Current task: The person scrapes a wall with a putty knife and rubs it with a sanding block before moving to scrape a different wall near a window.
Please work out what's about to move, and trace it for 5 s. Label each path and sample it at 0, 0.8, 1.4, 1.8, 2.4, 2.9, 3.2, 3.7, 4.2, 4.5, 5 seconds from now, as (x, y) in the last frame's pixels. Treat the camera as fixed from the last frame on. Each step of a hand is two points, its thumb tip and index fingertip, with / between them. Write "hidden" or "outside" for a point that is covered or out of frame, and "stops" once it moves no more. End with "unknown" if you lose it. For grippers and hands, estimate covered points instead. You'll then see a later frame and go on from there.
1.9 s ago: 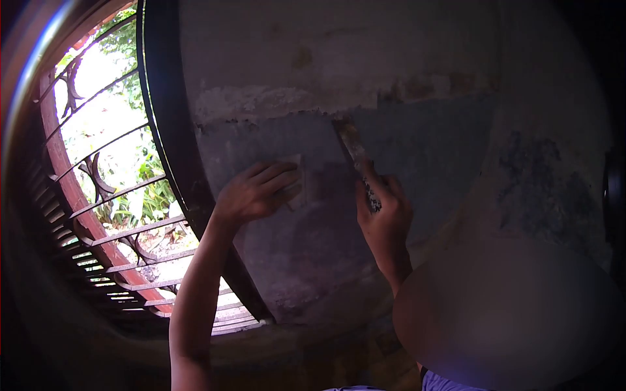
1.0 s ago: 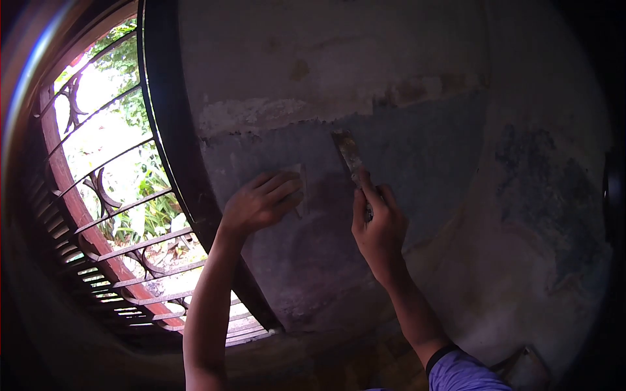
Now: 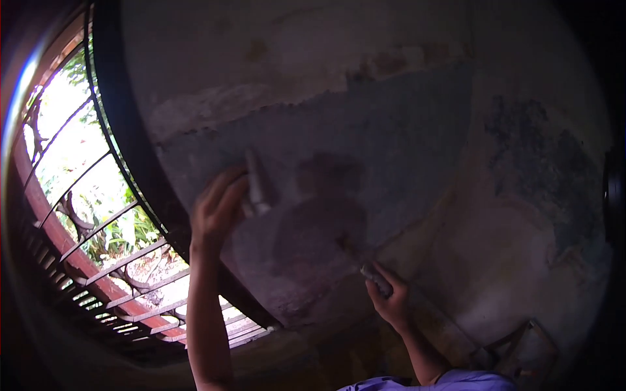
putty knife: (363, 266) (404, 282) (392, 277) (384, 300) (378, 323) (397, 310) (422, 261) (437, 245) (420, 201) (400, 157) (373, 129)
folded gray sandpaper block: (256, 183) (232, 281) (258, 385) (282, 370) (258, 372) (277, 348) (310, 324) (341, 322) (343, 357) (362, 362) (319, 387)
left hand: (246, 198)/(246, 179) (236, 287)/(228, 283) (275, 390)/(266, 387) (285, 376)/(283, 371) (261, 374)/(251, 360) (284, 352)/(275, 344) (313, 328)/(303, 319) (345, 316)/(345, 315) (350, 354)/(344, 351) (370, 363)/(363, 356) (324, 390)/(314, 377)
right hand: (370, 283)/(376, 262) (407, 291)/(407, 284) (400, 288)/(395, 278) (383, 317)/(384, 306) (372, 343)/(379, 334) (398, 322)/(394, 322) (427, 273)/(422, 275) (441, 254)/(440, 256) (425, 219)/(427, 203) (412, 181)/(411, 157) (382, 157)/(381, 130)

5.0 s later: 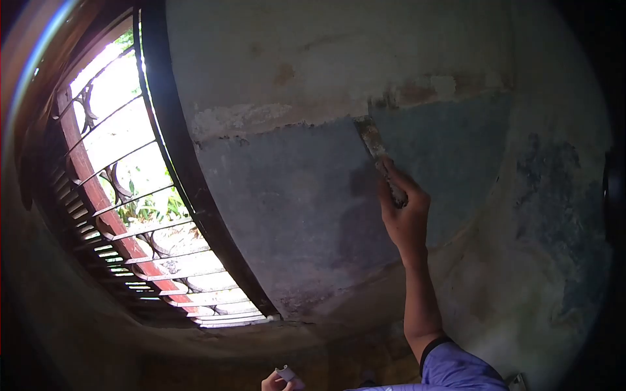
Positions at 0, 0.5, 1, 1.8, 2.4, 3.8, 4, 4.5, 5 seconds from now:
putty knife: (379, 158) (380, 158) (376, 157) (388, 116) (307, 67) (266, 83) (263, 77) (260, 66) (269, 86)
folded gray sandpaper block: (290, 377) (318, 363) (324, 363) (305, 368) (302, 378) (272, 385) (268, 387) (264, 382) (264, 383)
left hand: (293, 382)/(288, 367) (318, 369)/(320, 357) (328, 370)/(329, 358) (307, 373)/(306, 361) (304, 384)/(304, 376) (274, 389)/(271, 381) (271, 390)/(267, 383) (266, 384)/(263, 377) (265, 387)/(262, 379)
right hand: (384, 185)/(386, 160) (380, 184)/(386, 158) (376, 182)/(383, 154) (399, 139)/(413, 133) (313, 75)/(339, 78) (277, 105)/(277, 79) (280, 101)/(280, 81) (276, 94)/(272, 70) (276, 107)/(275, 83)

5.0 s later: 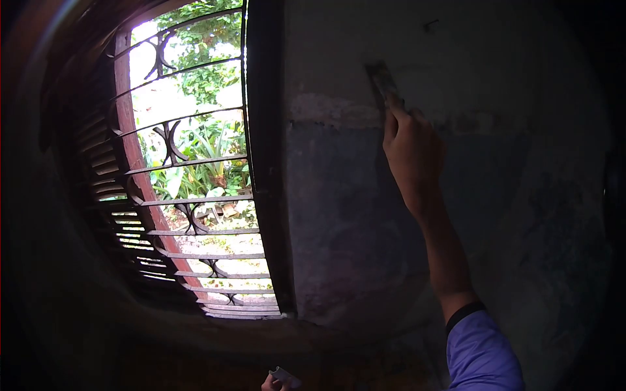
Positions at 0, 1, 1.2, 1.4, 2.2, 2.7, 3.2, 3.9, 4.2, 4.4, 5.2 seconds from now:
putty knife: (389, 93) (421, 269) (421, 290) (445, 294) (449, 292) (454, 305) (446, 338) (453, 330) (443, 308) (442, 310) (427, 308)
folded gray sandpaper block: (286, 377) (296, 356) (299, 351) (335, 341) (403, 306) (405, 319) (392, 374) (408, 359) (427, 328) (435, 319) (401, 316)

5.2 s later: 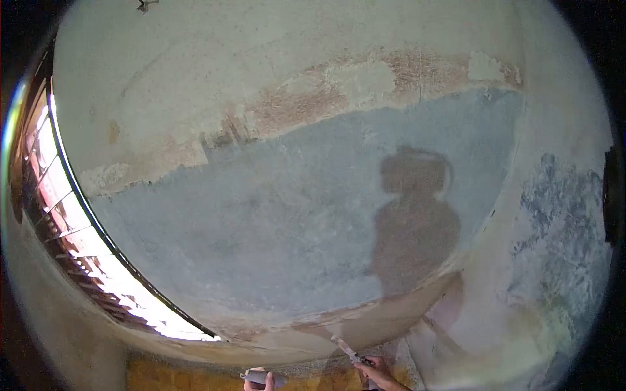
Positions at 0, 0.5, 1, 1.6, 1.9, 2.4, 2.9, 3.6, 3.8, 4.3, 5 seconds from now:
putty knife: (351, 354) (365, 367) (404, 329) (467, 194) (455, 159) (449, 158) (453, 157) (452, 156) (452, 154) (444, 173) (443, 164)
folded gray sandpaper block: (265, 378) (253, 368) (281, 356) (296, 356) (296, 357) (299, 350) (304, 353) (318, 350) (316, 349) (329, 348) (313, 355)
left hand: (272, 374)/(262, 369) (260, 367)/(253, 358) (292, 356)/(285, 348) (292, 356)/(286, 349) (291, 358)/(282, 350) (294, 350)/(288, 343) (299, 352)/(293, 345) (304, 346)/(299, 339) (311, 347)/(306, 341) (322, 347)/(322, 339) (308, 354)/(308, 347)
right hand: (355, 364)/(356, 362) (357, 377)/(359, 375) (399, 345)/(405, 336) (464, 227)/(474, 192) (456, 189)/(462, 155) (451, 189)/(457, 156) (450, 187)/(458, 152) (448, 191)/(460, 154) (451, 188)/(459, 153) (433, 209)/(448, 167) (445, 191)/(452, 156)

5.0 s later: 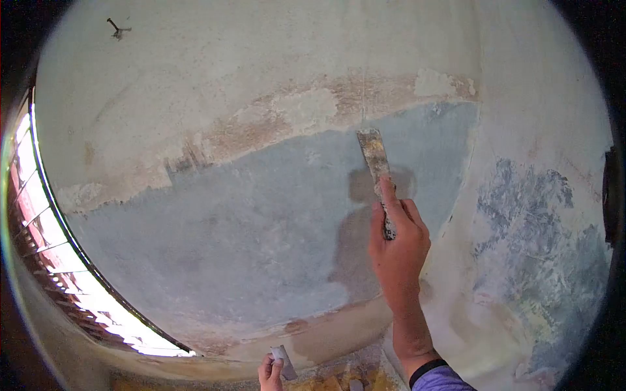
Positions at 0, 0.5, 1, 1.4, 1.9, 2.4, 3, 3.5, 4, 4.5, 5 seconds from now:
putty knife: (380, 180) (381, 174) (381, 183) (380, 171) (382, 160) (380, 169) (383, 164) (378, 158) (380, 137) (381, 140) (384, 142)
folded gray sandpaper block: (284, 363) (275, 364) (267, 360) (270, 360) (269, 359) (261, 358) (251, 366) (252, 364) (249, 359) stops
left hand: (279, 361)/(278, 355) (271, 361)/(269, 357) (263, 356)/(257, 351) (263, 357)/(259, 353) (262, 357)/(258, 351) (254, 356)/(251, 351) (245, 363)/(242, 358) (246, 361)/(243, 355) stops
right hand: (384, 204)/(388, 173) (380, 205)/(389, 174) (387, 211)/(392, 181) (383, 203)/(388, 172) (386, 188)/(390, 156) (383, 199)/(386, 165) (386, 195)/(385, 157) (374, 165)/(378, 136) (378, 147)/(377, 116) (373, 151)/(373, 121) (378, 161)/(375, 121)

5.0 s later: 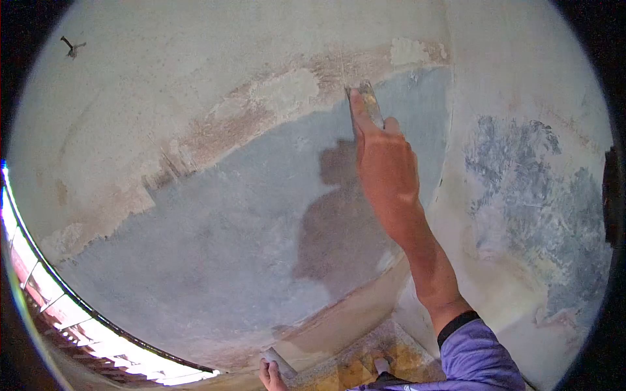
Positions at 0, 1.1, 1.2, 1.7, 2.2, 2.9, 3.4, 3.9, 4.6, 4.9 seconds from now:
putty knife: (372, 115) (371, 87) (372, 90) (389, 111) (385, 111) (374, 114) (367, 112) stops
folded gray sandpaper block: (280, 364) (283, 361) (282, 360) (280, 362) (285, 358) (298, 353) (299, 354) (303, 354) (304, 355) (299, 355)
left hand: (272, 363)/(266, 358) (278, 361)/(274, 356) (279, 361)/(274, 357) (274, 361)/(266, 356) (277, 359)/(268, 353) (291, 353)/(284, 348) (290, 354)/(284, 348) (293, 351)/(287, 346) (297, 353)/(300, 354) (293, 353)/(296, 357)
right hand: (369, 135)/(360, 95) (372, 109)/(358, 75) (369, 108)/(354, 76) (377, 85)/(381, 64) (366, 70)/(364, 85) (355, 73)/(358, 79) (353, 71)/(360, 71) (352, 72)/(360, 68) (350, 72)/(361, 74) (349, 67)/(361, 68)

